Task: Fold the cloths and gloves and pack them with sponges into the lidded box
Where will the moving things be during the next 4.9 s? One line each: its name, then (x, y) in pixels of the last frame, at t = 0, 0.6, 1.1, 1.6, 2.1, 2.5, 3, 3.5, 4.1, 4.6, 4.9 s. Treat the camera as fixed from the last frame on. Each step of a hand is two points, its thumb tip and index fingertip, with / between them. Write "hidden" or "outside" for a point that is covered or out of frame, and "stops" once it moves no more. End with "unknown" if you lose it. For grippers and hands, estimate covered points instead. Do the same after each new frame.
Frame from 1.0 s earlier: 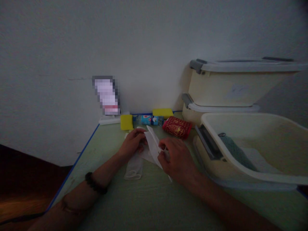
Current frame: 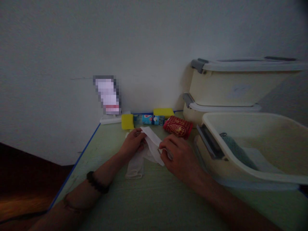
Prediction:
left hand: (147, 134)/(146, 132) (147, 133)/(145, 131) (127, 122)/(123, 114) (124, 116)/(119, 108) (140, 134)/(144, 130) (144, 133)/(145, 129) (144, 130)/(144, 128) (147, 133)/(147, 129) (143, 132)/(144, 125) (141, 129)/(145, 132) (145, 130)/(144, 131)
right hand: (165, 150)/(159, 150) (161, 158)/(154, 156) (159, 160)/(152, 158) (159, 160)/(152, 158) (162, 157)/(154, 151) (161, 159)/(154, 155) (160, 159)/(152, 155) (162, 155)/(155, 147) (160, 159)/(153, 154) stops

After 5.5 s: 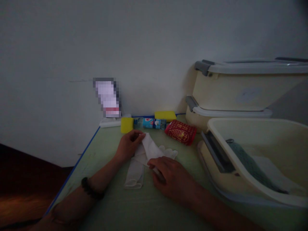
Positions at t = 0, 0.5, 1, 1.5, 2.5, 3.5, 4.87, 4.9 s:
white disposable glove: (153, 150) (154, 152) (151, 151) (151, 157) (152, 159) (153, 153) (155, 161) (155, 161)
left hand: (145, 135)/(144, 136) (145, 135)/(143, 131) (138, 135)/(140, 128) (147, 140)/(145, 137) (144, 133)/(142, 137) (151, 139)/(151, 142) (153, 155)/(156, 146) (154, 155)/(156, 146)
right hand: (155, 174)/(147, 166) (160, 157)/(157, 146) (157, 157)/(155, 156) (155, 160)/(155, 158) (151, 176)/(148, 172) (159, 153)/(153, 176) (157, 155)/(157, 153) (157, 156)/(157, 153)

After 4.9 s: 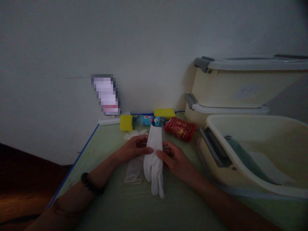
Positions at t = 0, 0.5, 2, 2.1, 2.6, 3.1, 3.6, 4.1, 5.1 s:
left hand: (153, 152)/(155, 143) (153, 152)/(155, 144) (153, 147)/(153, 144) (152, 148)/(152, 144) (152, 147)/(152, 143) (151, 149)/(153, 143) (150, 148)/(151, 148) (150, 142)/(153, 140) (152, 149)/(150, 143)
right hand: (156, 152)/(156, 150) (156, 153)/(154, 150) (157, 149)/(153, 144) (158, 150)/(154, 147) (161, 148)/(157, 147) (159, 151)/(159, 150) (161, 150)/(157, 148) (159, 149)/(159, 148) (155, 163)/(155, 158)

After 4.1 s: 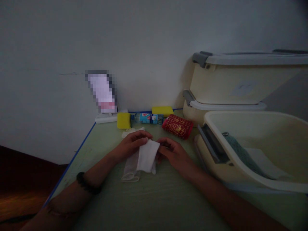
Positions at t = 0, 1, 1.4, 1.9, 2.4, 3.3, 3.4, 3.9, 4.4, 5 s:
white disposable glove: (148, 156) (147, 154) (147, 154) (145, 149) (148, 153) (153, 150) (153, 150) (154, 149) (156, 156) (152, 156)
left hand: (148, 140)/(151, 138) (150, 146)/(148, 140) (150, 147)/(148, 141) (148, 141)/(143, 135) (152, 146)/(149, 139) (153, 152)/(156, 150) (153, 156)/(155, 152) (153, 161)/(151, 162) (151, 143)/(150, 141) (149, 144)/(148, 142)
right hand: (156, 147)/(157, 145) (153, 161)/(153, 156) (151, 158)/(158, 159) (151, 157)/(149, 157) (152, 152)/(151, 149) (155, 145)/(154, 146) (156, 144)/(155, 145) (159, 142)/(159, 144) (158, 146)/(162, 148) (154, 149)/(158, 145)

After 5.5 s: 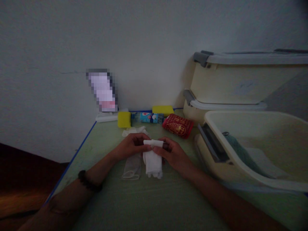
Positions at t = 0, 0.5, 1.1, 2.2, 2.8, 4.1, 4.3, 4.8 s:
white disposable glove: (153, 157) (152, 154) (155, 154) (157, 156) (156, 155) (151, 148) (150, 149) (151, 152)
left hand: (151, 149)/(150, 146) (150, 144)/(150, 142) (149, 145)/(146, 146) (149, 143)/(147, 147) (147, 145)/(149, 143) (147, 136)/(148, 136) (146, 135)/(146, 139) (146, 138)/(148, 139)
right hand: (153, 148)/(156, 146) (152, 150)/(154, 148) (154, 148)/(154, 144) (154, 148)/(154, 146) (155, 145)/(154, 144) (157, 142)/(156, 144) (156, 143)/(156, 147) (157, 143)/(162, 143)

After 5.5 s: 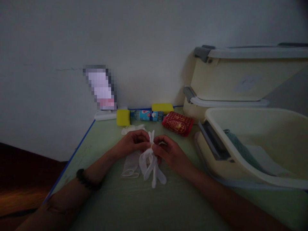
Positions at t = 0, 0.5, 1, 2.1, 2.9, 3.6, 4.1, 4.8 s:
white disposable glove: (151, 157) (151, 155) (151, 148) (156, 152) (150, 143) (149, 148) (153, 152) (154, 153)
left hand: (151, 146)/(148, 142) (149, 143)/(146, 142) (148, 135)/(144, 136) (149, 141)/(149, 128) (141, 131)/(141, 121) (142, 131)/(137, 129) (146, 137)/(147, 127) (147, 140)/(147, 130)
right hand: (152, 146)/(154, 144) (154, 144)/(154, 145) (157, 141)/(157, 139) (162, 133)/(159, 138) (158, 140)/(157, 142) (157, 142)/(154, 140) (159, 144)/(159, 141) (156, 145)/(154, 139)

